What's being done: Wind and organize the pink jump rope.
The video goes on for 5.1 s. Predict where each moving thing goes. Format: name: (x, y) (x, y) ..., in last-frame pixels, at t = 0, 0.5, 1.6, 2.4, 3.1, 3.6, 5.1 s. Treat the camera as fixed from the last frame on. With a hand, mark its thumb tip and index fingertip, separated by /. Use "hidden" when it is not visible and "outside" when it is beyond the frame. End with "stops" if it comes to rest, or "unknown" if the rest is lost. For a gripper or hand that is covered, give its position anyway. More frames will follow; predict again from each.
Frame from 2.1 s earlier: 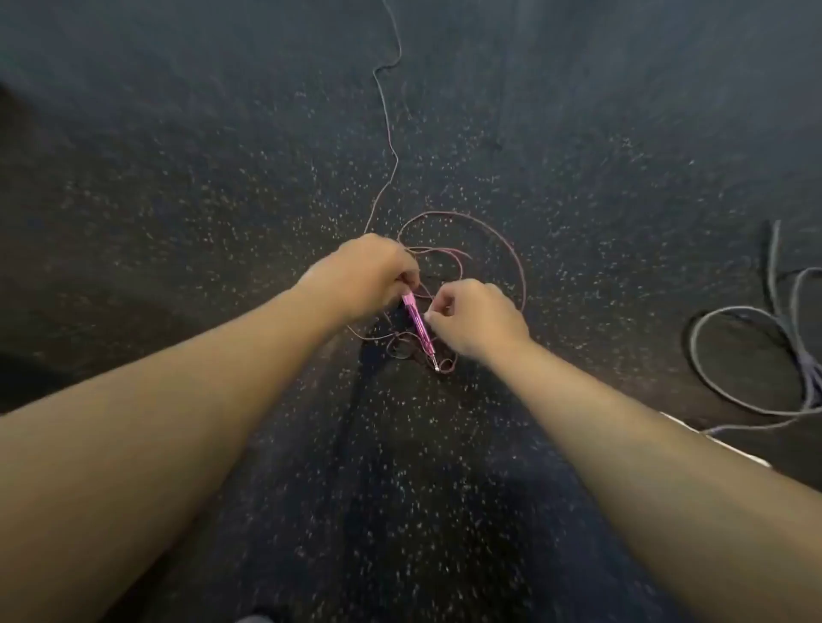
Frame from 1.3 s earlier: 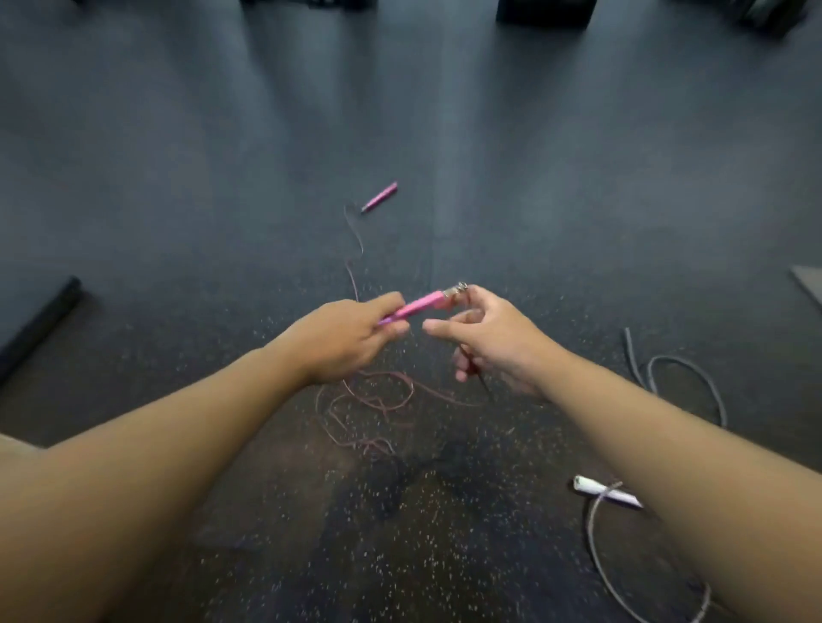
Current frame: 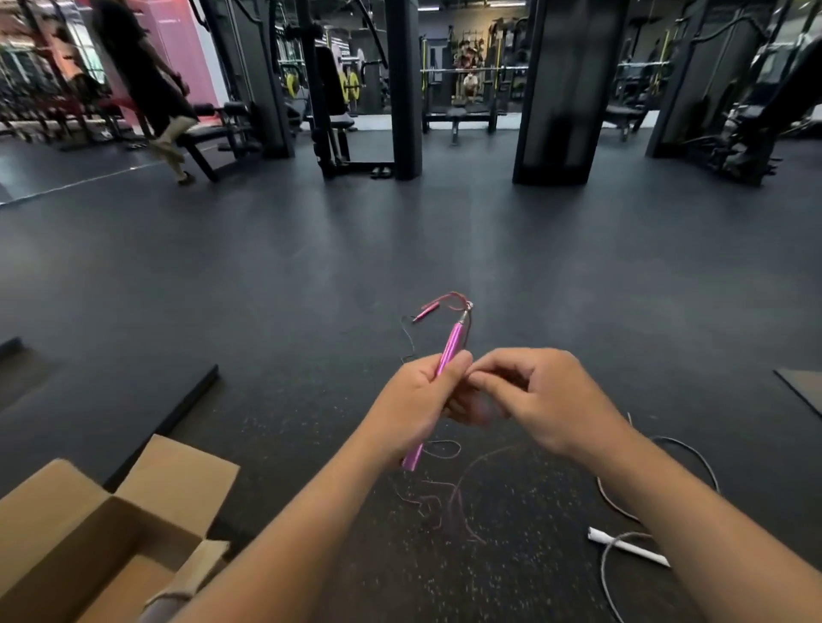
pink jump rope: (442, 372) (449, 379) (436, 367) (454, 380) (445, 381) (427, 367) (425, 376)
left hand: (463, 354)/(475, 386) (481, 346)/(501, 368) (457, 315)/(491, 324) (492, 355)/(511, 379) (479, 341)/(496, 369) (445, 315)/(469, 308) (452, 326)/(485, 338)
right hand: (467, 379)/(465, 388) (493, 344)/(508, 348) (486, 349)/(503, 368) (510, 343)/(504, 342) (508, 335)/(517, 340) (478, 373)/(457, 362) (506, 350)/(492, 347)

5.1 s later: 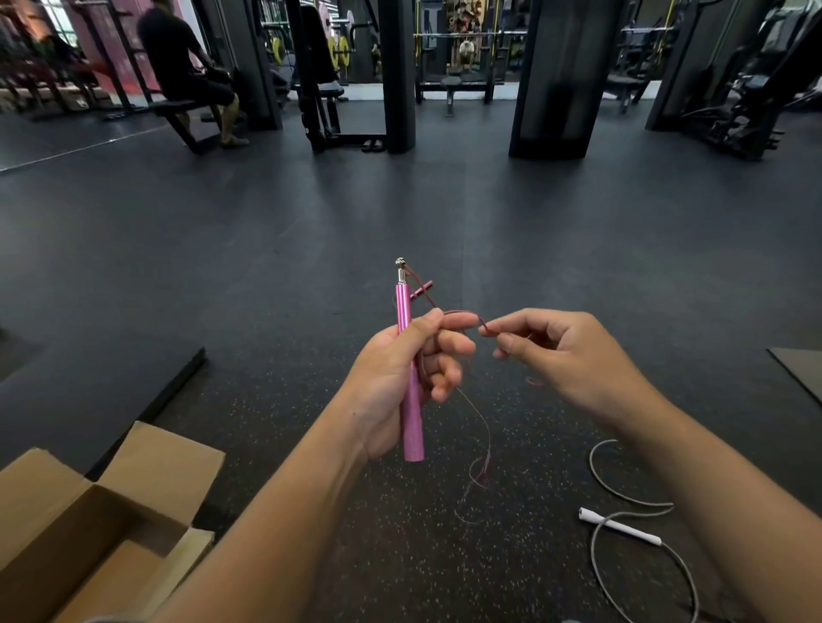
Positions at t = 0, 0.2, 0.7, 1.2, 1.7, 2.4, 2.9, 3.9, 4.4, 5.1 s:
pink jump rope: (411, 366) (411, 365) (409, 330) (430, 370) (416, 367) (402, 349) (421, 337) (409, 368) (402, 347) (452, 364)
left hand: (441, 312)/(476, 325) (446, 306)/(473, 339) (426, 305)/(437, 292) (479, 356)/(486, 387) (452, 330)/(472, 363) (414, 275)/(449, 272) (439, 319)/(449, 315) (450, 309)/(475, 339) (403, 286)/(435, 277) (485, 358)/(485, 401)
right hand: (499, 337)/(485, 334) (500, 321)/(508, 329) (442, 404)/(424, 407) (487, 353)/(489, 339) (476, 356)/(484, 335) (465, 341)/(451, 351) (452, 390)/(445, 394) (496, 328)/(470, 325) (438, 378)/(426, 390) (490, 377)/(505, 378)

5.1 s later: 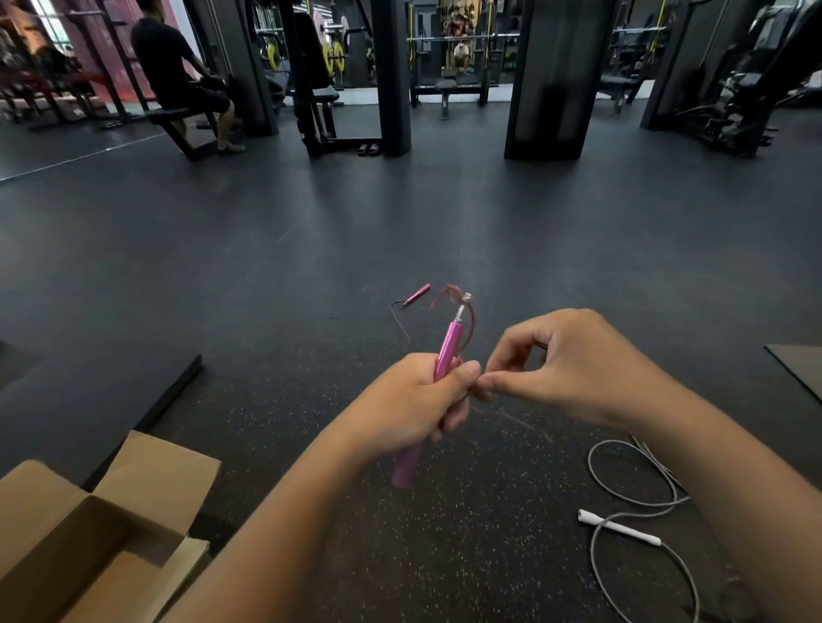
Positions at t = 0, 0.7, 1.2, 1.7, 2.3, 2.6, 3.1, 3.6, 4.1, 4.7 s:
pink jump rope: (441, 370) (432, 379) (427, 370) (398, 384) (397, 381) (389, 365) (394, 370) (388, 352) (441, 360) (409, 372)
left hand: (474, 363)/(474, 406) (476, 393)/(477, 409) (462, 369)/(469, 396) (451, 335)/(468, 362) (445, 331)/(448, 360) (418, 297)/(438, 315) (422, 313)/(427, 322) (393, 296)/(417, 287) (457, 352)/(455, 379) (459, 353)/(475, 379)
right hand: (478, 382)/(493, 383) (483, 382)/(488, 412) (488, 339)/(493, 342) (484, 352)/(471, 357) (489, 339)/(471, 351) (471, 337)/(453, 337) (492, 315)/(490, 294) (424, 403)/(406, 400) (453, 407)/(461, 422) (472, 356)/(476, 360)

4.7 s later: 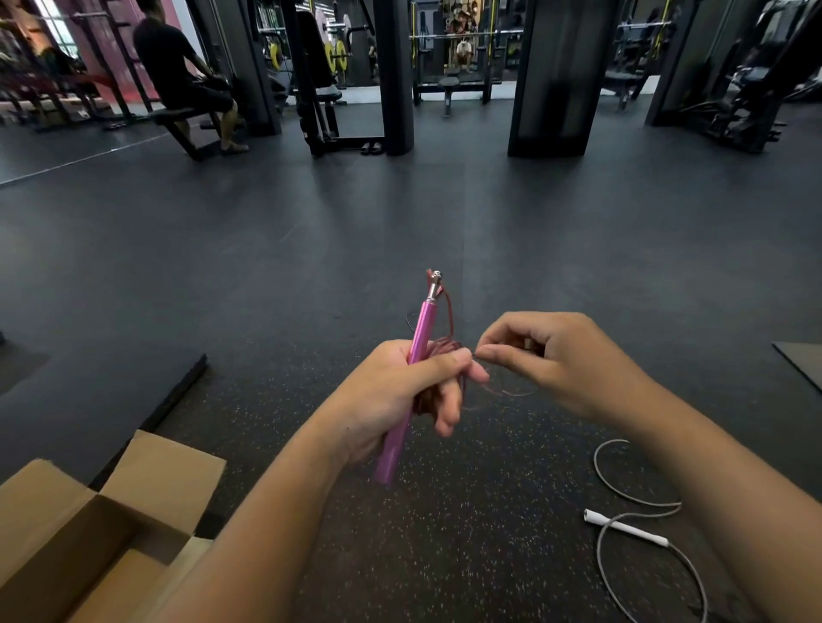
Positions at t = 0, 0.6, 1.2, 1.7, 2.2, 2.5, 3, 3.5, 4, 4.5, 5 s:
pink jump rope: (415, 372) (400, 371) (424, 358) (414, 369) (400, 369) (385, 336) (418, 358) (429, 368) (414, 365) (406, 341) (419, 375)
left hand: (465, 352)/(482, 379) (438, 296)/(455, 313) (458, 346)/(460, 379) (465, 341)/(478, 381) (441, 305)/(454, 350) (389, 274)/(417, 256) (459, 339)/(460, 376) (476, 352)/(489, 395) (465, 302)/(480, 346) (434, 328)/(436, 347) (463, 340)/(481, 377)
right hand: (479, 355)/(483, 360) (484, 336)/(469, 346) (469, 368)/(487, 365) (483, 334)/(504, 341) (502, 310)/(498, 347) (442, 368)/(429, 391) (482, 347)/(492, 348) (498, 327)/(505, 332) (492, 324)/(473, 335) (448, 375)/(440, 379) (489, 320)/(499, 324)

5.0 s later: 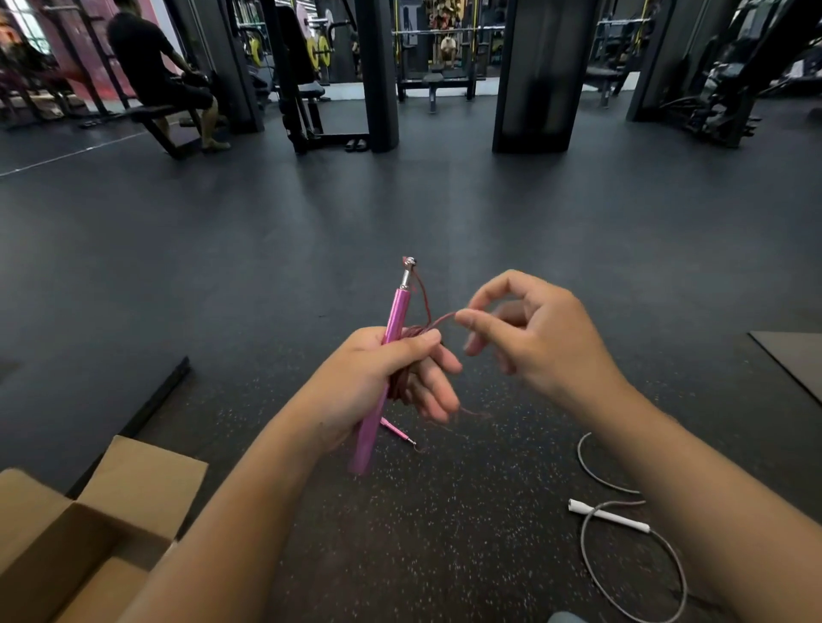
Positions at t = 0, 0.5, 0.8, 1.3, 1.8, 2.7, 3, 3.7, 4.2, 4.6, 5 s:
pink jump rope: (392, 370) (379, 360) (379, 344) (393, 348) (386, 357) (357, 320) (388, 311) (393, 359) (394, 349) (366, 327) (377, 313)
left hand: (435, 334)/(453, 371) (418, 306)/(441, 340) (395, 279)/(442, 281) (436, 325)/(426, 376) (439, 316)/(452, 359) (353, 253)/(390, 240) (417, 295)/(428, 291) (438, 328)/(451, 355) (422, 295)/(435, 326) (355, 256)/(370, 283) (399, 294)/(408, 292)
right hand: (461, 314)/(471, 317) (467, 311)/(470, 313) (446, 321)/(435, 335) (432, 365)/(428, 366) (459, 312)/(477, 322) (416, 353)/(406, 368) (419, 390)/(384, 380) (463, 321)/(479, 326) (473, 294)/(489, 325) (452, 319)/(443, 330) (425, 383)/(399, 383)

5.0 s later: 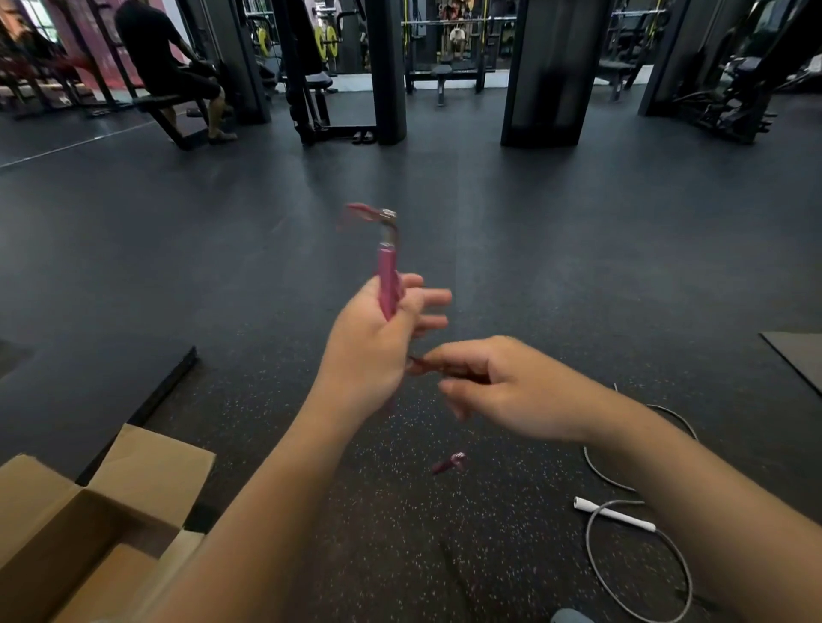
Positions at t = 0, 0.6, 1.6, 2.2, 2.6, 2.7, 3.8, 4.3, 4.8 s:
pink jump rope: (390, 306) (411, 353) (374, 303) (421, 341) (426, 353) (435, 359) (434, 343) (443, 337) (455, 336)
left hand: (413, 287)/(422, 285) (458, 344)/(466, 369) (393, 253)/(418, 236) (483, 341)/(446, 376) (468, 358)/(452, 384) (479, 353)/(468, 389) (451, 297)/(457, 325) (457, 293)/(459, 320) (440, 291)/(431, 278)
right hand: (438, 378)/(411, 377) (461, 331)/(482, 329) (436, 366)/(415, 376) (455, 353)/(461, 356) (471, 343)/(461, 329) (479, 335)/(465, 321) (459, 321)/(441, 299) (472, 317)/(452, 291) (471, 304)/(458, 278)

